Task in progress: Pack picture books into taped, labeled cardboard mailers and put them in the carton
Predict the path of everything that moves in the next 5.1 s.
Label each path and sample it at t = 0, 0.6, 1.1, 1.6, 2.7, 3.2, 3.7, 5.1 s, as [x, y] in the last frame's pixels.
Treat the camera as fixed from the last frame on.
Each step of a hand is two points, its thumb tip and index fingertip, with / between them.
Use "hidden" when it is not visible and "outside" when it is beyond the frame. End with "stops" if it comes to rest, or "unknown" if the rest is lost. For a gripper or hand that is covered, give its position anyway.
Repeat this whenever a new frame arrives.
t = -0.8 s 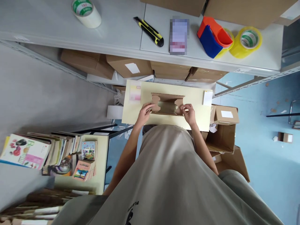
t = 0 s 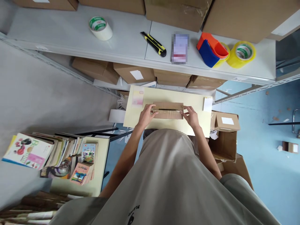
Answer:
orange and blue tape dispenser: [212, 51] [212, 51] [212, 51] [212, 51] [208, 49] [201, 71] [176, 101] [155, 115]
left hand: [156, 113]/[155, 105] [156, 110]/[157, 106] [155, 107]/[156, 103] [156, 109]/[157, 106] [192, 73]/[197, 64] [181, 93]/[180, 89] [171, 110]/[170, 109] [144, 110]/[144, 112]
right hand: [181, 111]/[181, 106] [181, 109]/[179, 109] [183, 108]/[180, 106] [182, 109]/[179, 108] [204, 55]/[211, 47] [192, 81]/[196, 78] [172, 107]/[177, 105] [151, 121]/[162, 117]

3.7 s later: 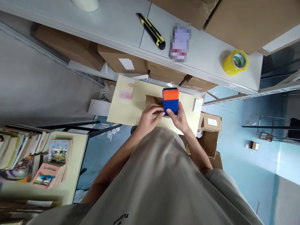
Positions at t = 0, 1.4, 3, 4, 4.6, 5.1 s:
orange and blue tape dispenser: [171, 102] [149, 115] [160, 107] [161, 108] stops
left hand: [165, 112]/[164, 109] [134, 108]/[134, 110] [148, 106]/[146, 108] [149, 111]/[148, 107] [160, 114]/[157, 104] [159, 115]/[155, 97]
right hand: [167, 109]/[171, 105] [142, 122]/[154, 117] [148, 110]/[165, 109] stops

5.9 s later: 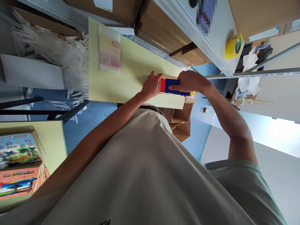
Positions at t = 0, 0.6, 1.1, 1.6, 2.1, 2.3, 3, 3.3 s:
small brown cardboard mailer box: [164, 79] [165, 82] [165, 85] [167, 86] [166, 86] [166, 87] [168, 88] [169, 88]
orange and blue tape dispenser: [173, 87] [180, 86] [176, 86] [174, 87] [186, 88] [198, 91] [185, 91] [183, 88]
left hand: [163, 88]/[163, 79] [162, 88]/[162, 81] [164, 92]/[162, 79] [168, 94]/[163, 74] [165, 98]/[160, 75] [164, 99]/[160, 75] [168, 101]/[162, 79] [167, 100]/[163, 78]
right hand: [168, 89]/[179, 86] [173, 89]/[184, 87] [171, 88]/[179, 86] [171, 90]/[174, 85] [186, 91]/[187, 90] [197, 92]/[198, 94] [185, 93]/[186, 91] [181, 92]/[181, 91]

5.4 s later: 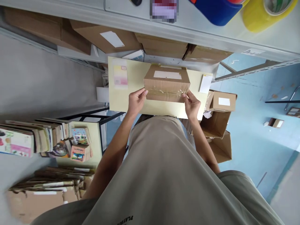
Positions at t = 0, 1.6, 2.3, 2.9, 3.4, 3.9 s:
small brown cardboard mailer box: [166, 83] [160, 87] stops
pink and yellow picture book: [120, 75] [120, 75] [120, 75] [120, 74] [122, 75] [112, 72]
left hand: [148, 90]/[144, 99] [140, 85]/[144, 89] [141, 83]/[139, 81] [119, 80]/[117, 78] [121, 81]/[120, 76] unknown
right hand: [183, 95]/[180, 91] [178, 95]/[175, 96] [176, 88]/[177, 91] [120, 99]/[118, 94] [123, 81]/[123, 80] [113, 80]/[119, 81]

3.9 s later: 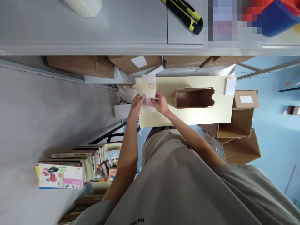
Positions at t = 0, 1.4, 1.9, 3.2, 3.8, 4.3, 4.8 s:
pink and yellow picture book: [149, 90] [193, 98] [194, 102] [192, 98] hidden hidden hidden
right hand: [149, 97]/[154, 97] [202, 94]/[195, 96] [202, 96]/[196, 98] [202, 97]/[215, 79] [205, 99]/[201, 97] [206, 96]/[201, 95] [205, 99]/[200, 95]

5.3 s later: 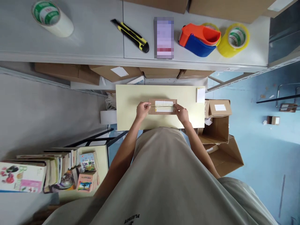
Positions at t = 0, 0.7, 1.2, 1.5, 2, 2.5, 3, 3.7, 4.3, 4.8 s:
orange and blue tape dispenser: [200, 40] [195, 40] [185, 78] [169, 101] [158, 109] [151, 121] [147, 122] [162, 114] [161, 105] [161, 105]
left hand: [149, 106]/[151, 104] [179, 60]/[184, 56] [161, 97]/[163, 98] [161, 110]/[161, 108] [148, 112]/[149, 106] [135, 113]/[141, 114] [133, 112]/[139, 115] [141, 101]/[141, 105] [151, 103]/[151, 106] [153, 107]/[150, 103]
right hand: [177, 109]/[172, 104] [193, 49]/[199, 33] [181, 85]/[185, 83] [162, 107]/[166, 105] [150, 116]/[158, 113] [144, 129]/[154, 124] [137, 126]/[150, 125] [147, 118]/[166, 120] [147, 109]/[162, 110] [149, 108]/[161, 107]

